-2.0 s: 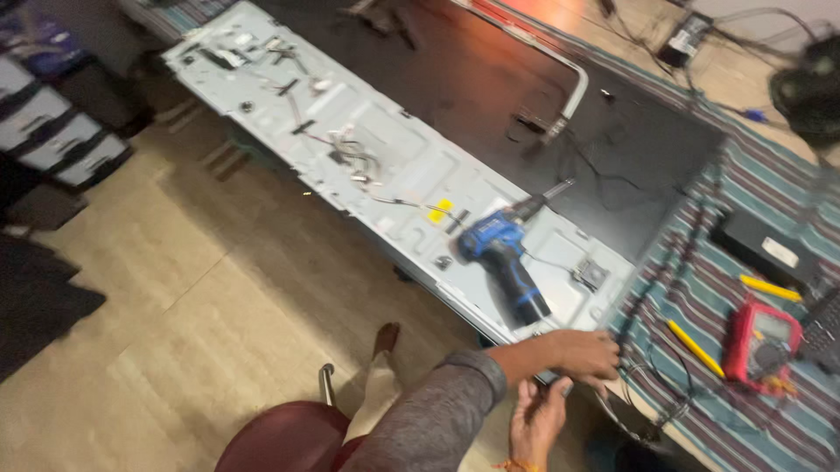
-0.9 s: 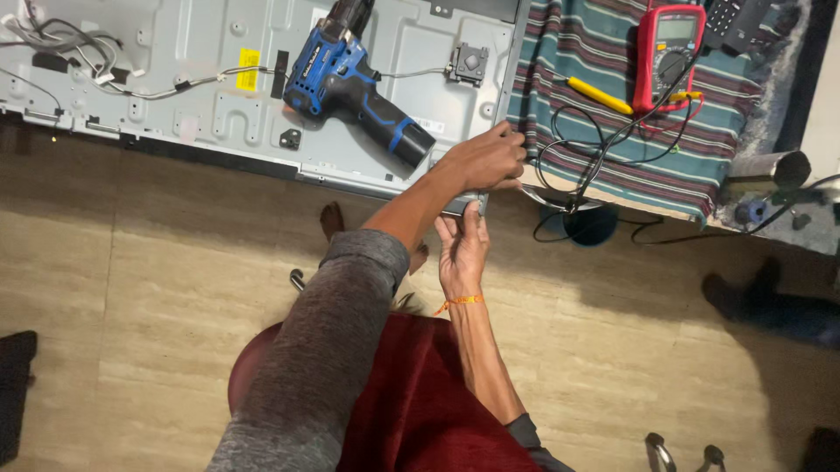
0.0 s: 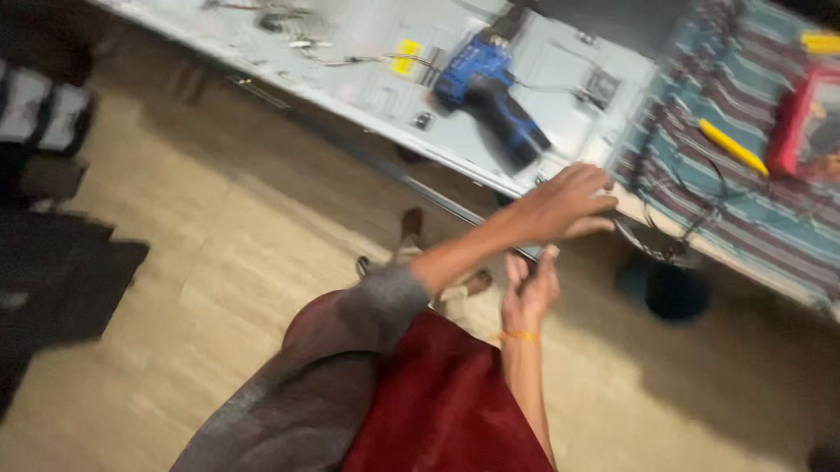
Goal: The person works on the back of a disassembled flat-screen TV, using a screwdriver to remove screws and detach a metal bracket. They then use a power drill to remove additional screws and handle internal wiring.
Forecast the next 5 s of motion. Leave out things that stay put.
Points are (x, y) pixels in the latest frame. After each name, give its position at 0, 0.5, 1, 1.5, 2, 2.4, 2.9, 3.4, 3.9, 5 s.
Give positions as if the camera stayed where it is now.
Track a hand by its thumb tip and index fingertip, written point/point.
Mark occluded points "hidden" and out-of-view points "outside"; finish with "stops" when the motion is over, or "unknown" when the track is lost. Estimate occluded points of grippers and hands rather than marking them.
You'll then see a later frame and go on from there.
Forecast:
long dark TV bezel strip: (328, 134) (337, 124) (305, 106) (319, 102) (262, 59) (219, 16) (231, 29) (215, 17) (220, 16) (224, 14)
left hand: (592, 227)/(593, 203) (249, 56)/(260, 73) (248, 55)/(259, 69) (191, 18)/(226, 28) outside outside outside outside outside outside
right hand: (553, 252)/(540, 247) (560, 285)/(544, 269) (554, 250)/(542, 237) (533, 185)/(517, 175) (437, 102)/(426, 98) (367, 94)/(352, 85) (390, 121)/(403, 93) (380, 95)/(400, 62) (405, 101)/(417, 72) (412, 95)/(414, 59)

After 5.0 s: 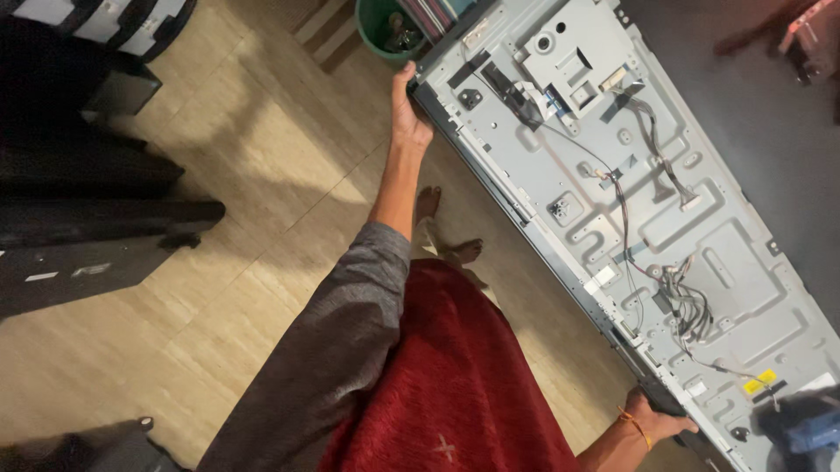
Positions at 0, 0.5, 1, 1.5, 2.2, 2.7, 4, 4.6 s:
long dark TV bezel strip: (591, 312) (597, 315) (597, 304) (588, 317) (610, 292) (610, 293) (606, 278) (602, 273)
left hand: (403, 68)/(427, 63) (388, 81)/(422, 78) (431, 88)/(441, 91) (429, 92)/(434, 90) (449, 84)/(455, 83) (460, 95)/(462, 99) (460, 99)/(456, 105) (467, 36)/(471, 58)
right hand: (716, 427)/(707, 379) (726, 420)/(713, 381) (721, 431)/(699, 386) (690, 423)/(675, 377) (484, 142)/(484, 136) (479, 127)/(489, 133) (483, 127)/(481, 130) (472, 115)/(476, 119)

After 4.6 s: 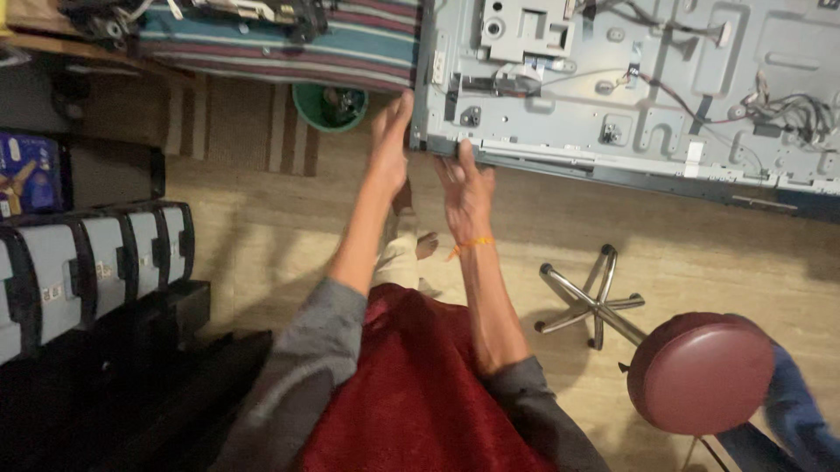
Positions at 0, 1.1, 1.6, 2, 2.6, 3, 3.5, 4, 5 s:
long dark TV bezel strip: (689, 189) (651, 167) (643, 165) (645, 168) (670, 164) (651, 155) (655, 156) (661, 157) (641, 161)
left hand: (410, 98)/(424, 105) (436, 71)/(425, 103) (438, 72)/(431, 102) (440, 75)/(432, 103) (401, 121)/(423, 118) (392, 127)/(416, 120) (411, 133)/(415, 125) (389, 99)/(415, 94) (425, 62)/(427, 90)
right hand: (464, 148)/(467, 144) (447, 132)/(449, 133) (449, 134)/(449, 136) (449, 137)/(449, 141) (472, 139)/(466, 134) (473, 137)/(466, 125) (471, 133)/(466, 122) (454, 131)/(469, 120) (448, 126)/(468, 114)

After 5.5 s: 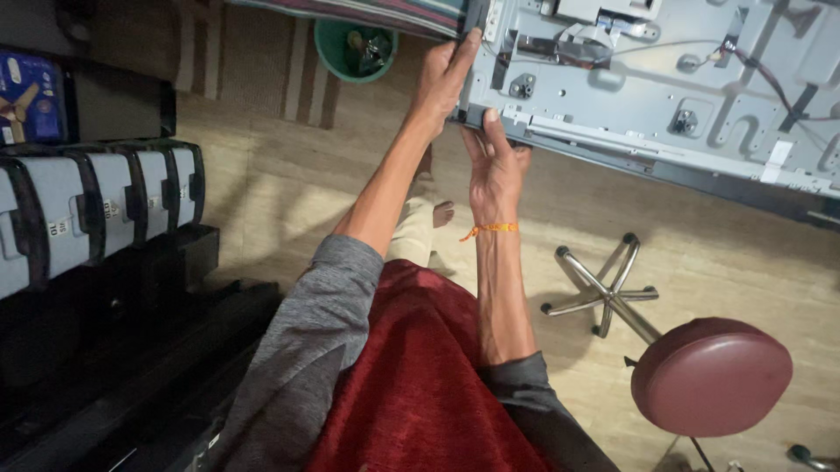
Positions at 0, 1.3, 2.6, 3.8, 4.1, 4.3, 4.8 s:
long dark TV bezel strip: (702, 184) (711, 172) (771, 224) (541, 289) (525, 285) (513, 270) (451, 188)
left hand: (475, 38)/(473, 70) (439, 113)/(452, 106) (470, 122)/(458, 99) (419, 162)/(424, 145) (372, 197)/(397, 165) (354, 221)/(380, 178) (294, 327)/(293, 270)
right hand: (490, 116)/(506, 106) (550, 132)/(545, 120) (519, 142)/(527, 123) (458, 206)/(449, 197) (431, 253)/(446, 235) (423, 277)/(440, 247) (384, 293)/(356, 264)

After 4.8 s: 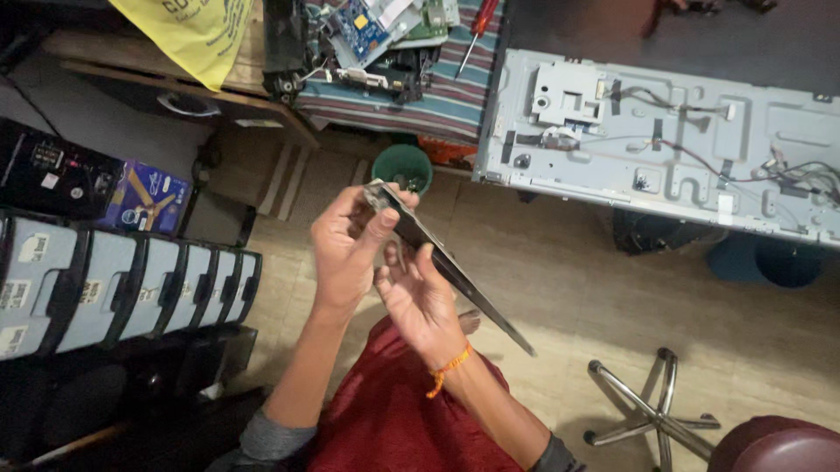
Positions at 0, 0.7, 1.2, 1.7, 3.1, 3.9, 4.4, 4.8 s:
long dark TV bezel strip: (453, 273) (401, 276) (394, 278) (336, 337) (260, 340) stops
red-handled screwdriver: (478, 31) (478, 31) (478, 31) (478, 31) (478, 31) (478, 31) (503, 60) (589, 107)
left hand: (393, 211)/(390, 190) (336, 337)/(377, 287) (127, 403)/(171, 359) (157, 429)/(186, 405) outside (452, 213)/(451, 213) (477, 103)/(477, 100) (494, 190)/(498, 192)
right hand: (427, 249)/(407, 235) (393, 328)/(405, 283) (433, 324)/(429, 314) (478, 350)/(474, 340) (451, 349)/(451, 340) (475, 311)/(479, 303) (528, 286)/(533, 277) (570, 241)/(604, 224)

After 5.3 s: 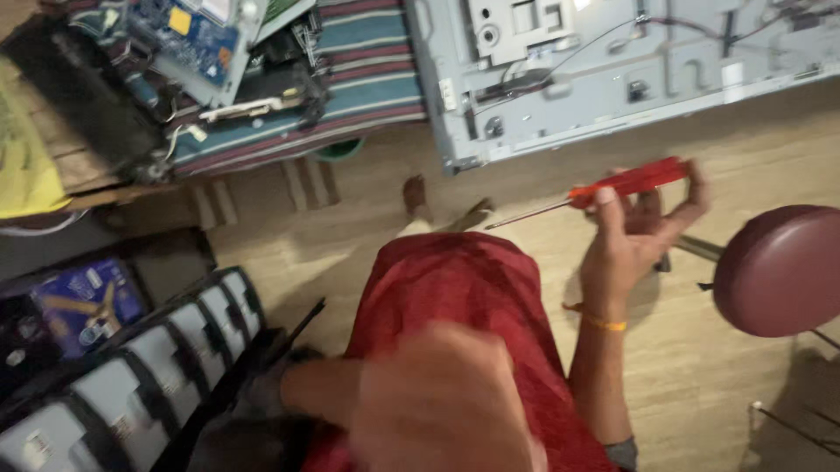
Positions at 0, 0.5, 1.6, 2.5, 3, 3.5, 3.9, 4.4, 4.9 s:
red-handled screwdriver: (593, 194) (578, 184) (527, 163) (547, 157) (545, 154) (548, 157) (551, 160) (555, 164) hidden
left hand: (490, 405)/(513, 394) (490, 412)/(482, 401) (488, 167)/(500, 139) (485, 151)/(496, 137) (489, 150)/(498, 136) (493, 148)/(504, 132) (501, 159)/(506, 142) (497, 154)/(503, 135) (506, 153)/(511, 138)
right hand: (600, 189)/(689, 168) (579, 193)/(681, 173) (527, 170)/(547, 157) (522, 147)/(536, 132) (522, 140)/(543, 127) (523, 138)/(552, 136) (517, 150)/(548, 133) (532, 148)/(529, 145) (524, 157)/(522, 140)

